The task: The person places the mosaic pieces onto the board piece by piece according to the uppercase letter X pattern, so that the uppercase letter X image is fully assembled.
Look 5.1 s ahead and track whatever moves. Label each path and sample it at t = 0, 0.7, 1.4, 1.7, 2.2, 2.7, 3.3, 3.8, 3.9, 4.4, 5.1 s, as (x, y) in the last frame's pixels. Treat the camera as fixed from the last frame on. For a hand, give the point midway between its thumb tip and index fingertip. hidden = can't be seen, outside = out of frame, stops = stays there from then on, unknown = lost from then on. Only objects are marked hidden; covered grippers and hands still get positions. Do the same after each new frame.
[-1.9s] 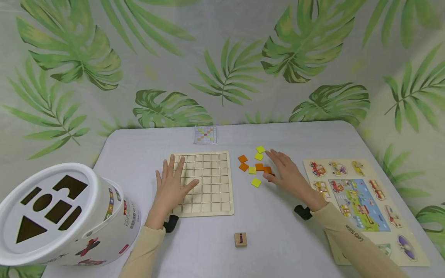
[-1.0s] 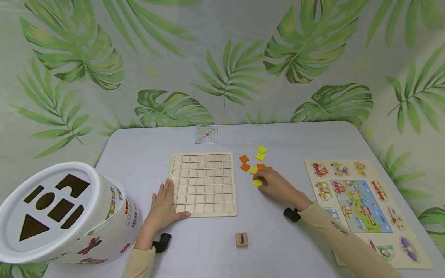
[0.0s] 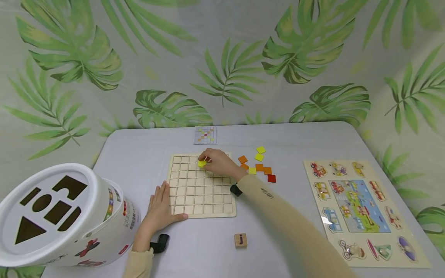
yellow square mosaic tile: (202, 163) (184, 166) stops
orange square mosaic tile: (244, 166) (244, 166) (244, 166) (244, 166) (244, 167) (239, 165) (217, 165) stops
yellow square mosaic tile: (259, 157) (259, 157) (259, 157) (259, 157) (259, 157) (259, 157) (259, 157) (259, 157) (259, 157) (259, 157) (249, 156)
right hand: (204, 164) (188, 165) (209, 158) (239, 160) (246, 168) (242, 165) (221, 165) (225, 162) (234, 158) (262, 157) (253, 157)

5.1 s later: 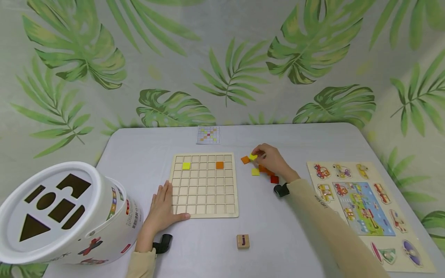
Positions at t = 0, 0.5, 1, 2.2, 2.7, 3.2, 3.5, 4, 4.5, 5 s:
yellow square mosaic tile: (252, 157) (212, 167) (194, 173) stops
orange square mosaic tile: (245, 160) (245, 160) (245, 160) (246, 159) (246, 159) (220, 167) (212, 173) stops
right hand: (256, 157) (216, 167) (199, 173) (247, 159) (245, 160) (222, 167) (214, 173) (214, 173) (223, 167) (273, 175)

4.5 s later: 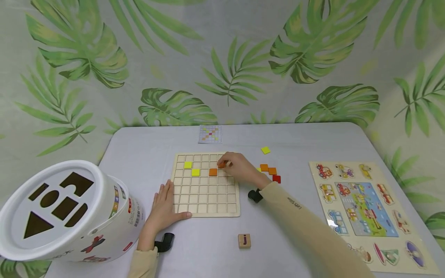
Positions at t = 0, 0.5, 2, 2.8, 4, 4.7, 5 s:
red square mosaic tile: (277, 178) (277, 178) (212, 176) (204, 180) stops
orange square mosaic tile: (273, 171) (273, 171) (273, 171) (273, 171) (272, 171) (222, 180) (201, 185)
right hand: (224, 167) (275, 175) (215, 177) (209, 179) (273, 171) (224, 180) (204, 186)

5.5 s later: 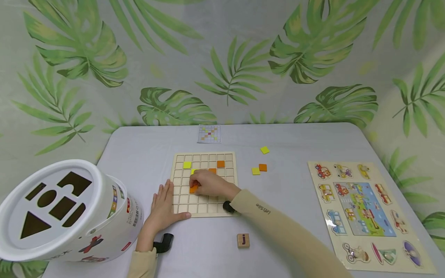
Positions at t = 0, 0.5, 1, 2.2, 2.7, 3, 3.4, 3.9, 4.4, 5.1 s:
pale yellow square mosaic tile: (255, 171) (255, 171) hidden (223, 186) (217, 187) (212, 188) stops
orange square mosaic tile: (263, 168) (263, 168) (263, 168) (263, 168) (263, 168) (263, 168) (263, 168) (263, 168) (248, 171) (187, 197)
right hand: (197, 190) (200, 186) (249, 168) (225, 186) (221, 188) (215, 189) (223, 182) (265, 169) (251, 171) (191, 196)

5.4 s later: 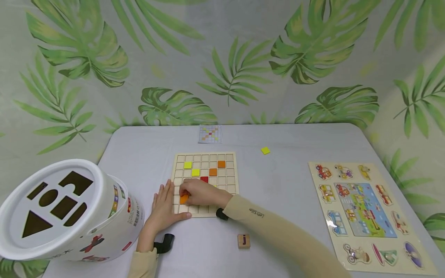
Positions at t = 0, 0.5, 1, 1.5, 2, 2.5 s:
yellow square mosaic tile: (265, 150) (265, 150) (265, 150) (265, 150) (259, 153) (232, 181)
right hand: (187, 199) (197, 190) (256, 159) (266, 151) (260, 154) (234, 182)

